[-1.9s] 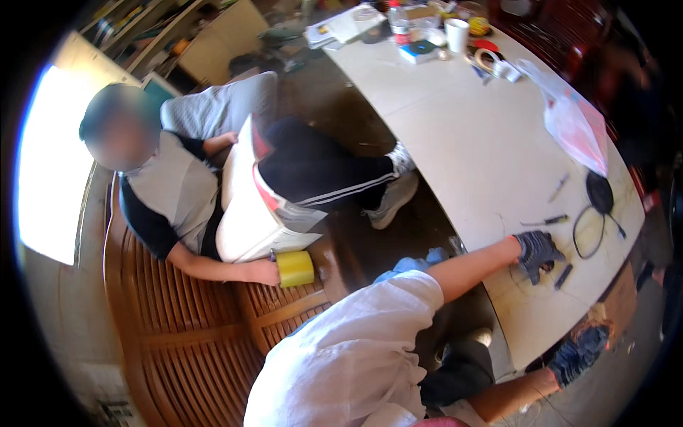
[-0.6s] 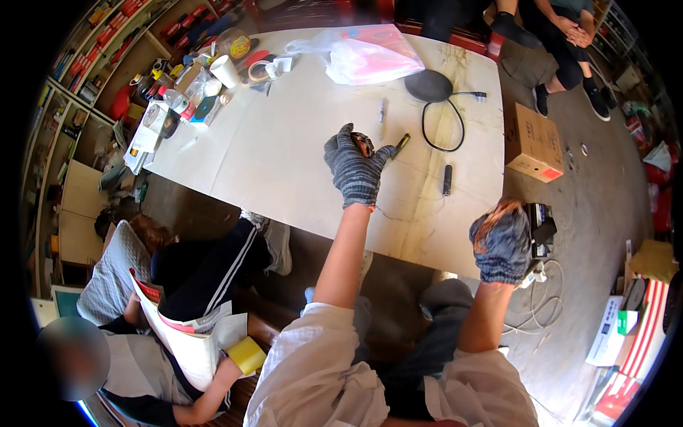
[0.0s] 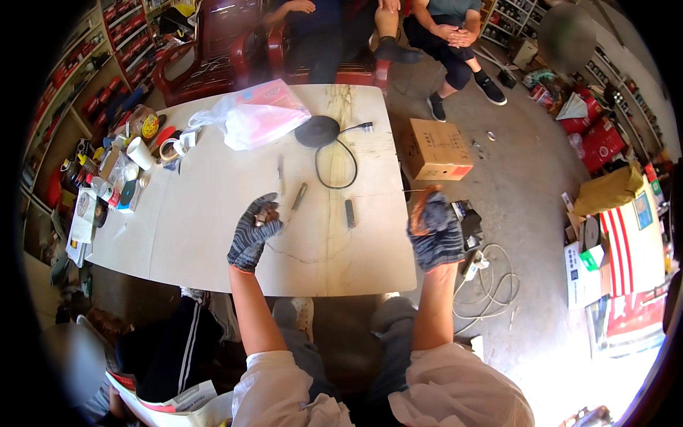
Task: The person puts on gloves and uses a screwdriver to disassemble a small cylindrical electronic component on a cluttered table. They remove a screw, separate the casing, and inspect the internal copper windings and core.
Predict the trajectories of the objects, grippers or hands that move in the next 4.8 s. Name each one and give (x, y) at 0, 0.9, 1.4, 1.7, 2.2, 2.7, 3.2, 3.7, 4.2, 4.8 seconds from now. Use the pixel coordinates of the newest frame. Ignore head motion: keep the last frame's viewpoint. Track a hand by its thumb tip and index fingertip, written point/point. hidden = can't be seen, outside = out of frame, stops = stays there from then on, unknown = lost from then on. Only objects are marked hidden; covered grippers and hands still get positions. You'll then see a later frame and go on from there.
round copper-wound motor stator: (267, 216) (299, 219) (306, 248) (324, 255) (334, 273) (321, 237) (293, 214) (324, 266) (328, 240) (299, 229)
bundle of copper wire: (424, 207) (484, 224) (487, 203) (491, 204) (498, 205) (516, 237) (489, 249) (526, 223) (516, 256) (441, 217)
left hand: (280, 224)/(274, 197) (310, 221)/(306, 193) (309, 267)/(329, 232) (329, 271)/(344, 246) (329, 293)/(353, 270) (324, 250)/(321, 219) (311, 222)/(299, 201) (330, 283)/(350, 251) (324, 243)/(335, 229) (294, 228)/(303, 215)
right hand: (448, 202)/(443, 188) (484, 217)/(493, 211) (492, 210)/(497, 197) (490, 208)/(492, 201) (506, 211)/(511, 198) (512, 241)/(518, 230) (491, 231)/(505, 237) (533, 218)/(537, 217) (528, 244)/(537, 257) (437, 218)/(435, 208)

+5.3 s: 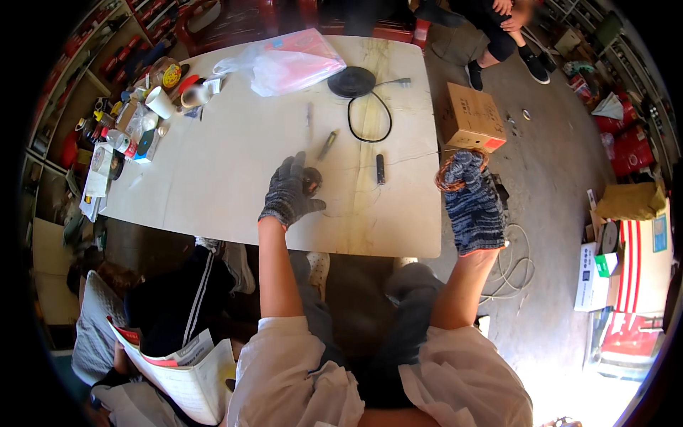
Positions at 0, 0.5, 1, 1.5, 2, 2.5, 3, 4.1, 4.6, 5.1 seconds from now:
round copper-wound motor stator: (309, 180) (320, 188) (320, 188) (320, 188) (320, 188) (321, 176) hidden (340, 172) (348, 170) (333, 169)
bundle of copper wire: (459, 171) (385, 174) (376, 164) (347, 188) hidden hidden hidden hidden (371, 166) (361, 187)
left hand: (318, 201)/(303, 152) (367, 177)/(375, 153) (356, 170)/(364, 147) (329, 168)/(349, 156) (389, 185)/(387, 182) (368, 168)/(367, 170) (335, 186)/(340, 177) (345, 186)/(328, 153) (364, 187)/(338, 141) (336, 166)/(333, 152)
right hand: (472, 168)/(462, 153) (380, 179)/(373, 161) (370, 166)/(368, 152) (354, 179)/(336, 170) (378, 153)/(367, 142) (401, 161)/(391, 151) (351, 187)/(353, 184) (360, 178)/(350, 179) (370, 179)/(361, 171) (354, 203)/(348, 194)

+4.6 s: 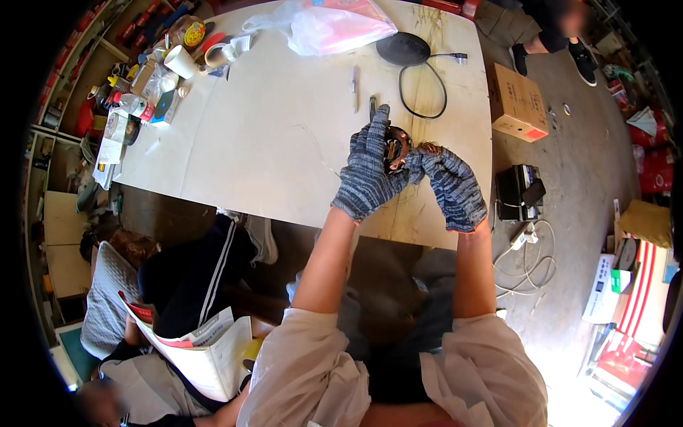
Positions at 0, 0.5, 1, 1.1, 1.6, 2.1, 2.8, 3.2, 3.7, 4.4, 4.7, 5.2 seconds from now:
round copper-wound motor stator: (396, 148) (379, 145) (411, 150) (414, 149) (385, 145) (393, 158) (393, 154) (340, 142) (342, 144) (366, 141) (348, 138) (354, 149)
bundle of copper wire: (429, 149) (421, 175) (478, 155) (482, 159) (461, 194) (475, 185) (357, 251) (397, 215) (442, 166) (375, 214) (404, 200) (421, 164)
left hand: (415, 170)/(390, 115) (387, 145)/(381, 126) (394, 155)/(416, 126) (393, 148)/(415, 127) (346, 132)/(393, 119) (351, 145)/(403, 127) (365, 137)/(392, 129) (299, 127)/(355, 114) (298, 132)/(347, 114) (334, 122)/(384, 128) (316, 122)/(361, 116) (326, 124)/(363, 131)
right hand: (427, 165)/(416, 154) (412, 193)/(404, 181) (505, 159)/(495, 142) (509, 165)/(496, 152) (480, 211)/(460, 203) (498, 200)/(474, 186) (368, 263)/(362, 253) (399, 225)/(396, 221) (440, 175)/(430, 179) (383, 230)/(376, 220) (409, 219)/(395, 213) (434, 162)/(417, 159)

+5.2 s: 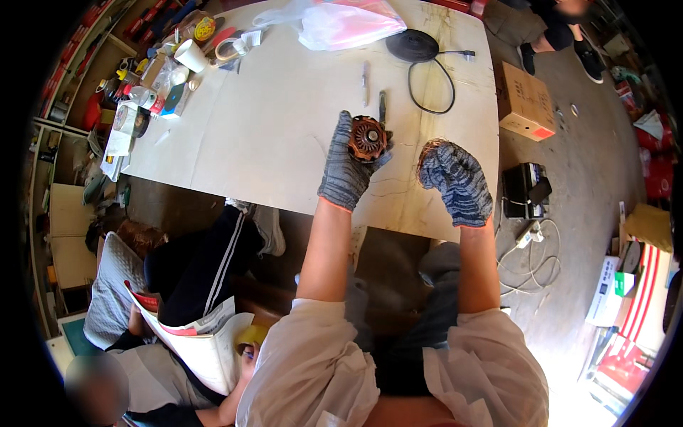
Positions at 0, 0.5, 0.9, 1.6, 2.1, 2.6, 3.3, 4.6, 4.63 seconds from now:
round copper-wound motor stator: (366, 139) (390, 164) (389, 165) (389, 165) (389, 165) (389, 165) (389, 165) (377, 157) (375, 157)
bundle of copper wire: (430, 155) (419, 153) (423, 165) (410, 203) (405, 211) (385, 202) (384, 187) (374, 189) (374, 189)
screwdriver with black and yellow handle: (382, 108) (382, 108) (382, 108) (382, 108) (382, 108) (382, 108) (382, 108) (413, 193) (411, 193)
left hand: (339, 115)/(375, 123) (388, 145)/(376, 144) (375, 143)/(378, 144) (389, 197)/(403, 192) (396, 198)/(402, 200) (372, 195)/(374, 184) (385, 158)/(372, 176) (380, 193)/(381, 186) (379, 193)/(380, 186)
right hand: (443, 153)/(427, 151) (416, 166)/(408, 164) (426, 141)/(415, 150) (418, 179)/(406, 177) (405, 178)/(400, 189) (417, 175)/(423, 184) (308, 283)/(297, 270) (428, 215)/(423, 197) (426, 217)/(420, 198)

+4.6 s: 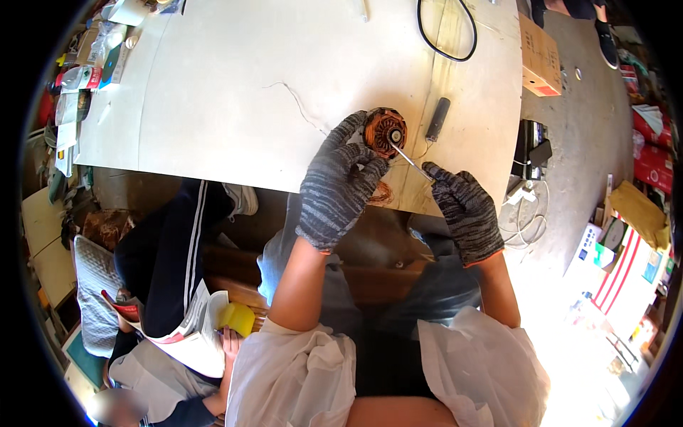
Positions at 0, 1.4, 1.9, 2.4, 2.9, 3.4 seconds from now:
round copper-wound motor stator: (384, 132) (384, 134) (394, 145) (404, 147) (404, 149) (392, 137)
screwdriver with black and yellow handle: (420, 169) (410, 174) (411, 180) (404, 181) (401, 184) (384, 171)
left hand: (378, 166)/(379, 156) (379, 168)/(376, 137) (375, 155)/(377, 123) (370, 150)/(371, 125) (367, 147)/(371, 124) (352, 141)/(356, 117)
right hand: (436, 197)/(430, 173) (421, 193)/(413, 180) (420, 218)/(417, 196) (410, 206)/(406, 191) (410, 207)/(404, 193) (394, 195)/(390, 183)

